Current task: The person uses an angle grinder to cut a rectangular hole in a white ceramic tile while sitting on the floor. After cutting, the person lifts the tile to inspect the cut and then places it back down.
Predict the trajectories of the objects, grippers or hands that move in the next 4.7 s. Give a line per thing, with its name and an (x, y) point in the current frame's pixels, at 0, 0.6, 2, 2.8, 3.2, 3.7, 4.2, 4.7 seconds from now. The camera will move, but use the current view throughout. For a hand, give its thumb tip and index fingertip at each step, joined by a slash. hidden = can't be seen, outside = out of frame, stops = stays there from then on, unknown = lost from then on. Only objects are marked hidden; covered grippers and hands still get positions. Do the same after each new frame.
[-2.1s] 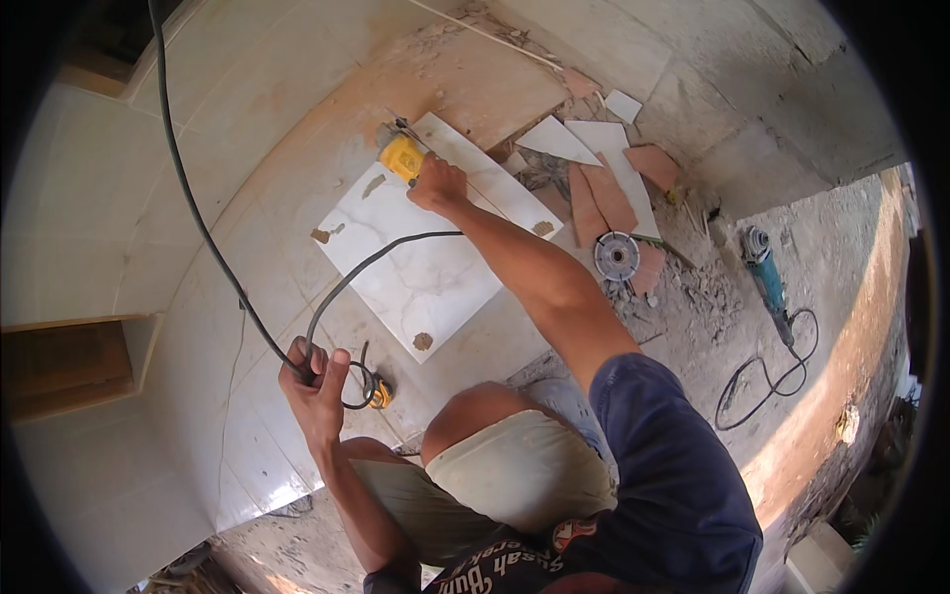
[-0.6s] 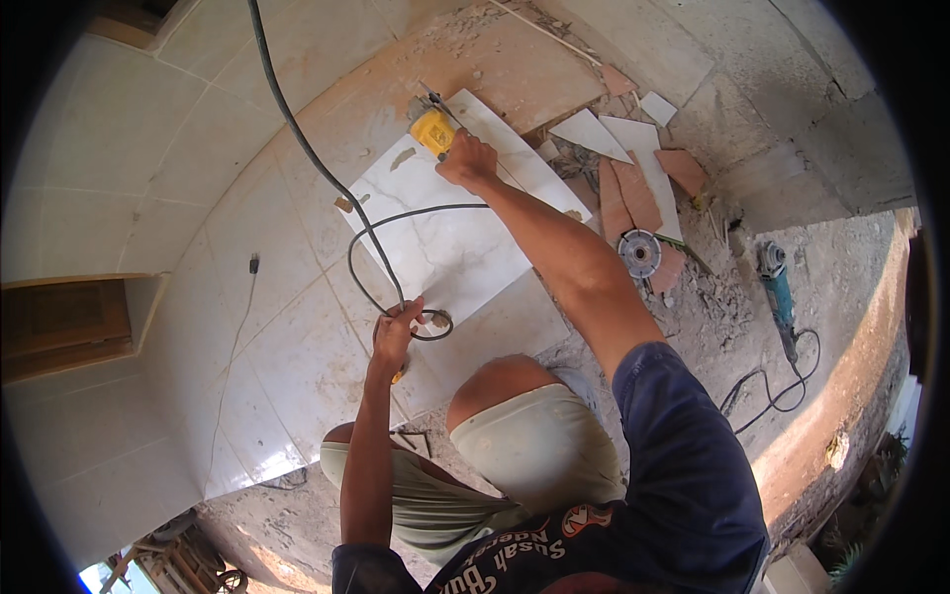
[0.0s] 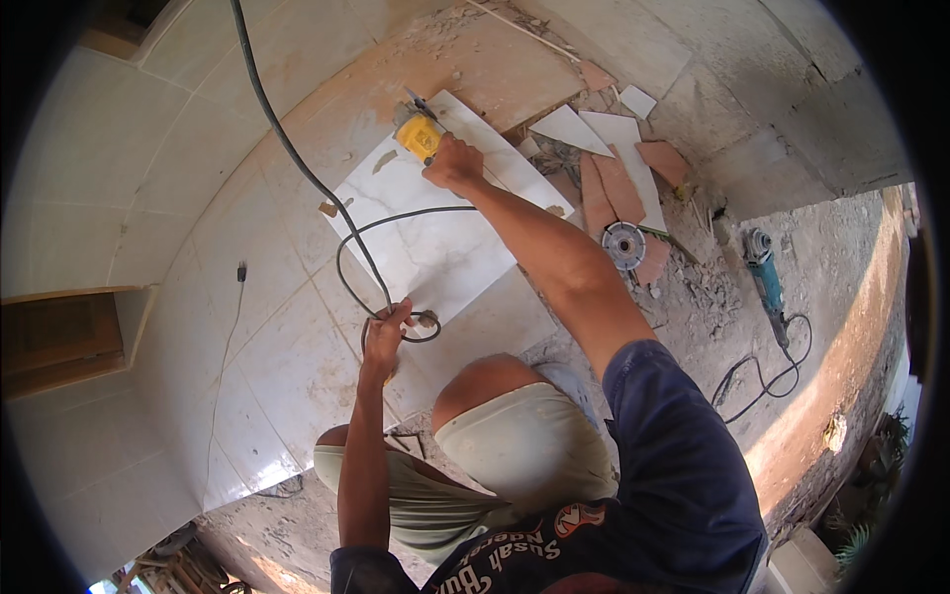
yellow angle grinder: (420, 137) hidden (435, 154) (438, 156) (443, 163) (447, 166) (451, 170) (456, 174)

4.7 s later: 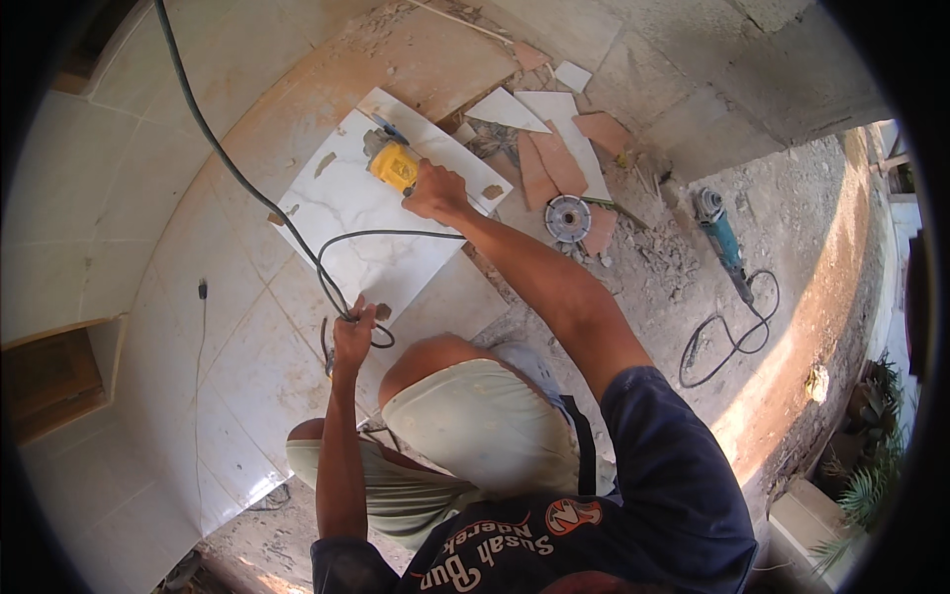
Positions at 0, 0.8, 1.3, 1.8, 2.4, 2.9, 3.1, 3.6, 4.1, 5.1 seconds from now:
yellow angle grinder: (395, 166) (400, 170) (399, 171) (403, 175) (411, 183) (414, 185) (414, 186) (421, 192) (426, 196) (435, 204)
right hand: (414, 201)/(425, 176) (419, 207)/(431, 181) (419, 207)/(431, 183) (424, 211)/(435, 186) (430, 218)/(441, 193) (434, 220)/(446, 195) (436, 222)/(446, 196) (443, 227)/(454, 200) unknown

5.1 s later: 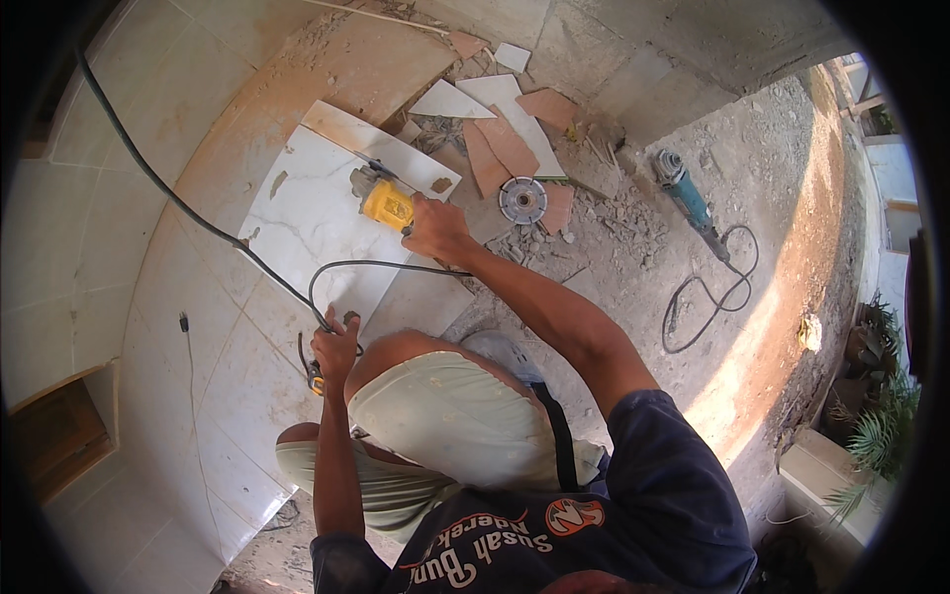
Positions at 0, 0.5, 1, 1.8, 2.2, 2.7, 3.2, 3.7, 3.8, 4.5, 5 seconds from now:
yellow angle grinder: (389, 205) (394, 208) (397, 210) (405, 216) (407, 217) (411, 220) (416, 224) (419, 227) (419, 227) (425, 230) (427, 232)
right hand: (413, 238)/(421, 211) (417, 241)/(424, 213) (422, 244)/(429, 215) (428, 249)/(436, 220) (429, 251)/(438, 221) (432, 255)/(442, 224) (436, 260)/(447, 227) (439, 262)/(449, 229) (440, 262)/(450, 230) (443, 266)/(456, 230) (446, 270)/(458, 229)

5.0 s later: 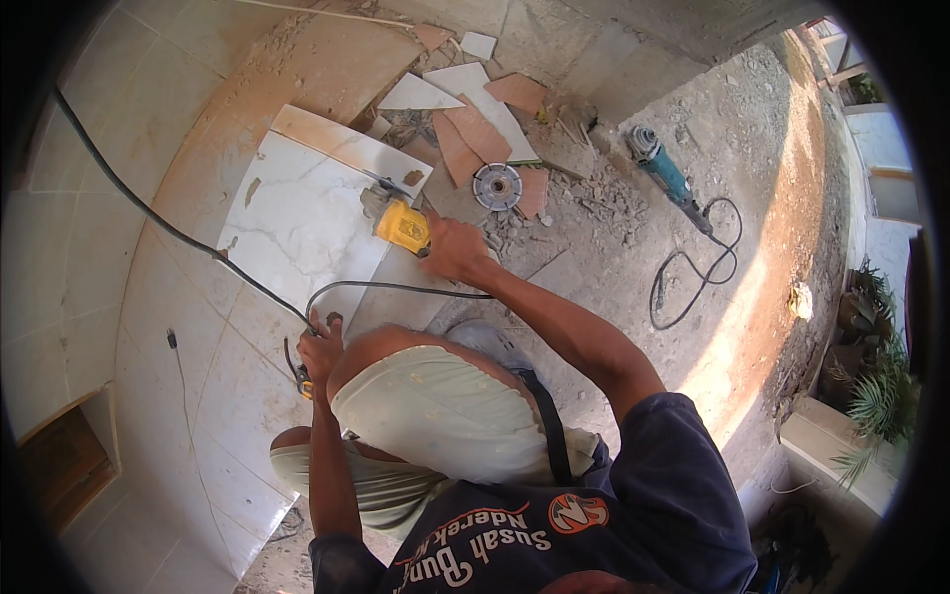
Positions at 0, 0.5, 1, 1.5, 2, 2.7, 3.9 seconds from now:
yellow angle grinder: (404, 226) (408, 228) (409, 228) (412, 229) (415, 232) (418, 232) (278, 160)
right hand: (426, 262)/(435, 221) (430, 264)/(438, 220) (431, 265)/(438, 219) (433, 265)/(442, 230) (435, 268)/(446, 232) (436, 270)/(449, 235) (303, 183)/(307, 156)

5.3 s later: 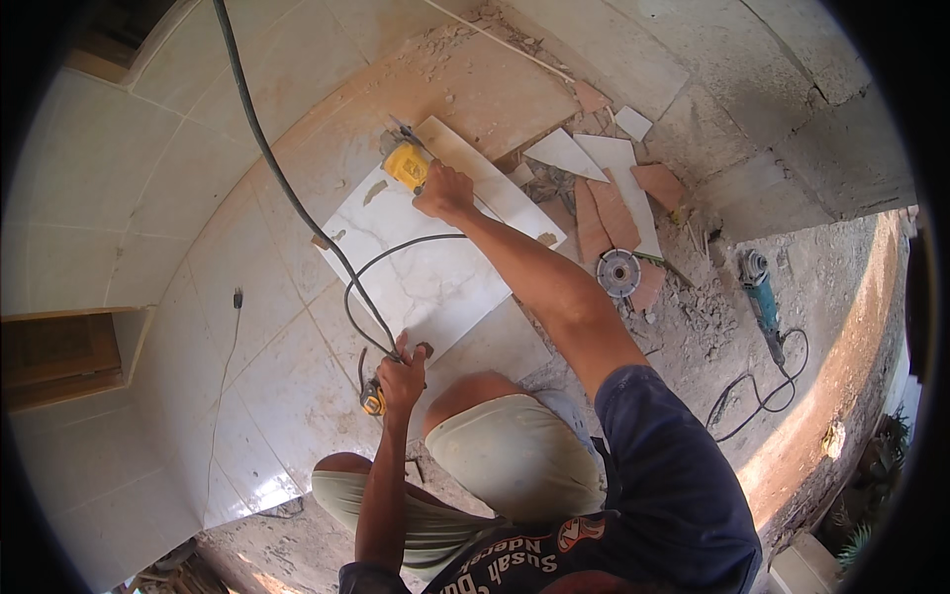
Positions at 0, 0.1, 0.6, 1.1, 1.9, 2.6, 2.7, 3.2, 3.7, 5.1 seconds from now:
yellow angle grinder: (407, 165) (406, 165) (407, 164) (409, 168) (417, 175) (425, 181) (426, 182) (435, 191) (439, 195) (457, 214)
right hand: (424, 198)/(436, 173) (424, 198)/(436, 173) (427, 196)/(436, 175) (430, 202)/(439, 180) (434, 210)/(448, 186) (441, 216)/(455, 190) (444, 217)/(456, 193) (454, 226)/(465, 201) (454, 231)/(469, 205) (476, 253)/(489, 227)

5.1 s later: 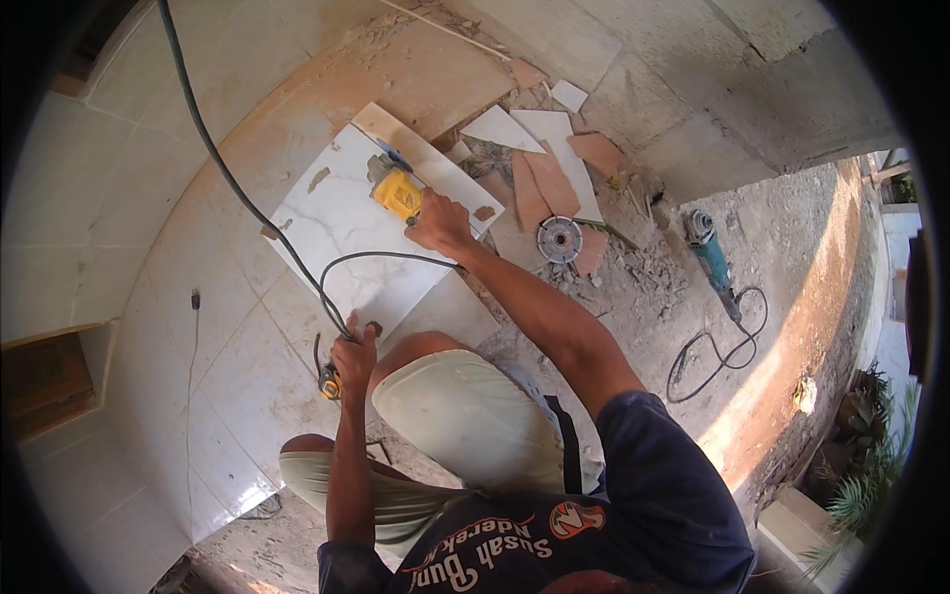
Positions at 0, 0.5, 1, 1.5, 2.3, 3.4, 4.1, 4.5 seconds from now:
yellow angle grinder: (398, 195) (403, 198) (410, 205) (413, 208) (420, 215) (430, 224) (435, 228) (440, 231)
right hand: (418, 230)/(430, 205) (423, 234)/(434, 206) (429, 240)/(441, 212) (432, 243)/(443, 216) (438, 250)/(450, 222) (447, 259)/(460, 232) (453, 263)/(464, 234) (456, 266)/(468, 236)

